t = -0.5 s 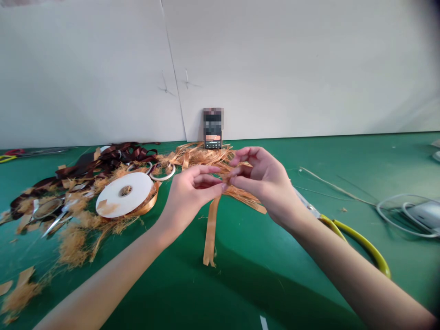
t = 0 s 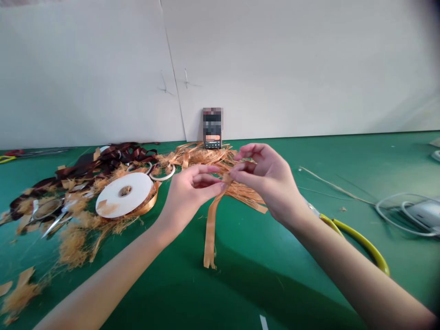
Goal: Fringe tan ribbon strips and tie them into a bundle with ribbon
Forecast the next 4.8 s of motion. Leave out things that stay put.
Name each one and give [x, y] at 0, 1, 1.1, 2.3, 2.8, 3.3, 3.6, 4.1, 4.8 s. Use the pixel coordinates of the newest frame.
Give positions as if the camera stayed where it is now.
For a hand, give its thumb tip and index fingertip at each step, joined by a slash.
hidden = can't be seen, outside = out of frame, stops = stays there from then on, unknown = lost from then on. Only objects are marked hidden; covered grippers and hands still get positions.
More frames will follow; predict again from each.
tan ribbon strip: [211, 220] [214, 220] [214, 220] [224, 221] [215, 217] [158, 209] [214, 175] [209, 209] [208, 204]
left hand: [228, 184]/[221, 171] [227, 181]/[218, 170] [227, 181]/[218, 169] [225, 178]/[217, 166] [218, 172]/[214, 161] [216, 172]/[210, 164] [217, 175]/[212, 169] [214, 167]/[211, 163] [213, 172]/[214, 175]
right hand: [233, 173]/[246, 154] [229, 171]/[245, 155] [229, 169]/[247, 154] [227, 174]/[237, 156] [227, 175]/[237, 156] [220, 178]/[226, 162] [218, 178]/[231, 165] [226, 173]/[236, 159] [220, 178]/[242, 165]

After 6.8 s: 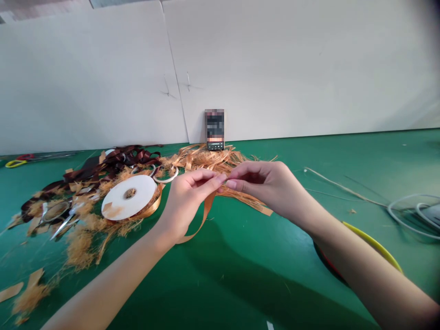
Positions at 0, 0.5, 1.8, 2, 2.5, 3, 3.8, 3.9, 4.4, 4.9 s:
tan ribbon strip: [206, 214] [211, 215] [206, 194] [207, 195] [206, 215] [215, 209] [219, 208] [215, 208] [217, 213] [219, 219]
left hand: [226, 175]/[227, 180] [230, 179]/[232, 186] [211, 191]/[209, 200] [213, 189]/[211, 199] [216, 173]/[218, 173] [225, 173]/[227, 172] [222, 168]/[224, 169] [221, 167]/[222, 167] [229, 174]/[225, 173] [233, 182]/[230, 176]
right hand: [226, 183]/[229, 184] [234, 176]/[239, 185] [260, 176]/[271, 176] [259, 176]/[268, 179] [242, 183]/[240, 173] [233, 176]/[224, 179] [230, 165]/[229, 177] [231, 164]/[229, 176] [234, 166]/[237, 157] [229, 175]/[235, 165]

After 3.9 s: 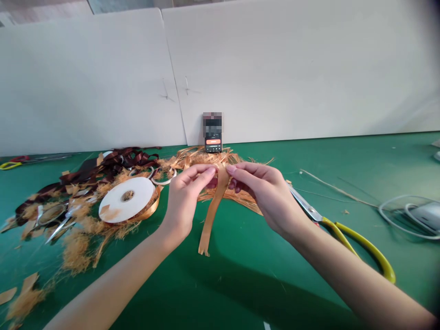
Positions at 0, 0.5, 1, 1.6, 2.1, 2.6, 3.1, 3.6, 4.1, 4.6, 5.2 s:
tan ribbon strip: [212, 210] [214, 215] [216, 221] [225, 228] [226, 228] [224, 229] [221, 229] [222, 229] [221, 229] [225, 226] [225, 221]
left hand: [218, 170]/[219, 170] [226, 177]/[222, 175] [229, 185]/[227, 178] [225, 180]/[226, 181] [225, 180]/[226, 179] [226, 180]/[227, 180] [224, 182]/[231, 184] [221, 182]/[227, 187] [224, 183]/[227, 185] stops
right hand: [227, 167]/[225, 178] [230, 169]/[234, 160] [225, 177]/[231, 168] [230, 174]/[232, 166] [228, 180]/[231, 169] [228, 182]/[231, 171] [229, 181]/[233, 173] [229, 183]/[237, 172] [232, 184]/[235, 171] [234, 183]/[250, 167] [242, 169]/[263, 158]

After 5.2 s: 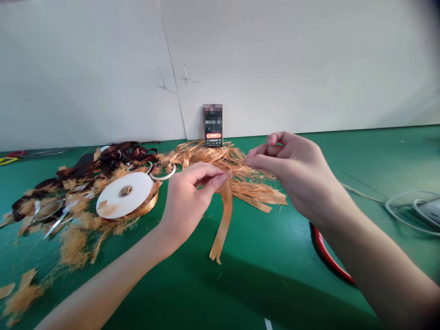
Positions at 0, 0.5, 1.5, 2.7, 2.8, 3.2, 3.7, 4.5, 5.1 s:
tan ribbon strip: [226, 217] [218, 226] [217, 232] [228, 230] [228, 229] [234, 227] [239, 241] [249, 237] [247, 235]
large scissors with red and yellow handles: [319, 241] [319, 241] [319, 241] hidden hidden [341, 228] [384, 218] [301, 227] [306, 226]
left hand: [227, 176]/[229, 179] [226, 173]/[225, 177] [232, 190]/[231, 196] [227, 176]/[227, 179] [227, 176]/[227, 179] [232, 183]/[230, 182] [240, 189]/[239, 187] [238, 192]/[234, 177] [240, 191]/[233, 180]
right hand: [245, 162]/[268, 149] [228, 183]/[239, 165] [233, 184]/[239, 165] unknown

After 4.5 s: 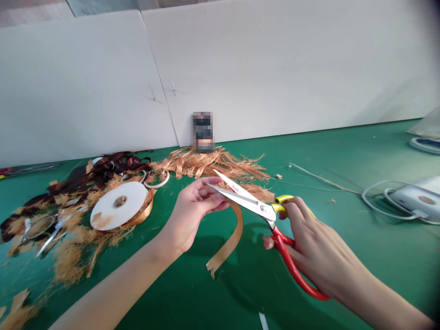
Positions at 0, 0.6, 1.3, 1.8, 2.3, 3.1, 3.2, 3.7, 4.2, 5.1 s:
tan ribbon strip: [236, 235] [234, 233] [235, 233] [217, 229] [217, 229] [214, 230] [214, 229] [212, 231] [214, 235] [216, 238]
large scissors with red and yellow handles: [275, 221] [274, 218] [275, 218] [318, 217] [304, 247] stops
left hand: [225, 194]/[221, 181] [226, 194]/[220, 184] [229, 193]/[224, 183] [221, 185]/[211, 173] [222, 188]/[213, 176] [222, 191]/[209, 171] [222, 191]/[208, 169] [222, 190]/[206, 166] [223, 190]/[207, 168] [222, 194]/[213, 175]
right hand: [264, 230]/[279, 222] [265, 232]/[284, 221] [273, 224]/[285, 228] [329, 226]/[342, 249] unknown

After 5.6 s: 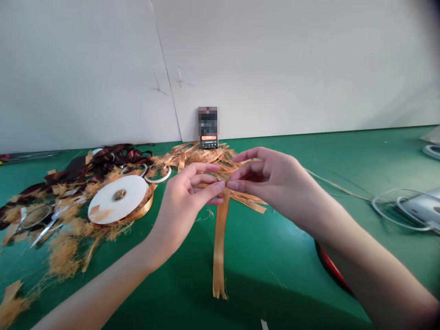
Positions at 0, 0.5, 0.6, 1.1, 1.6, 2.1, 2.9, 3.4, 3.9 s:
tan ribbon strip: [219, 240] [219, 231] [217, 228] [226, 243] [213, 232] [211, 221] [212, 208] [209, 213] [214, 221]
left hand: [227, 180]/[221, 171] [223, 176]/[215, 169] [219, 173]/[212, 165] [228, 180]/[218, 169] [222, 173]/[214, 163] [227, 180]/[216, 170] [229, 181]/[218, 172] [226, 180]/[217, 171] [231, 192]/[223, 179]
right hand: [226, 180]/[234, 164] [225, 182]/[232, 164] [226, 181]/[234, 165] [226, 185]/[232, 165] [229, 182]/[237, 165] [231, 173]/[238, 160] [233, 175]/[245, 161] [230, 181]/[236, 163] [234, 171]/[241, 159]

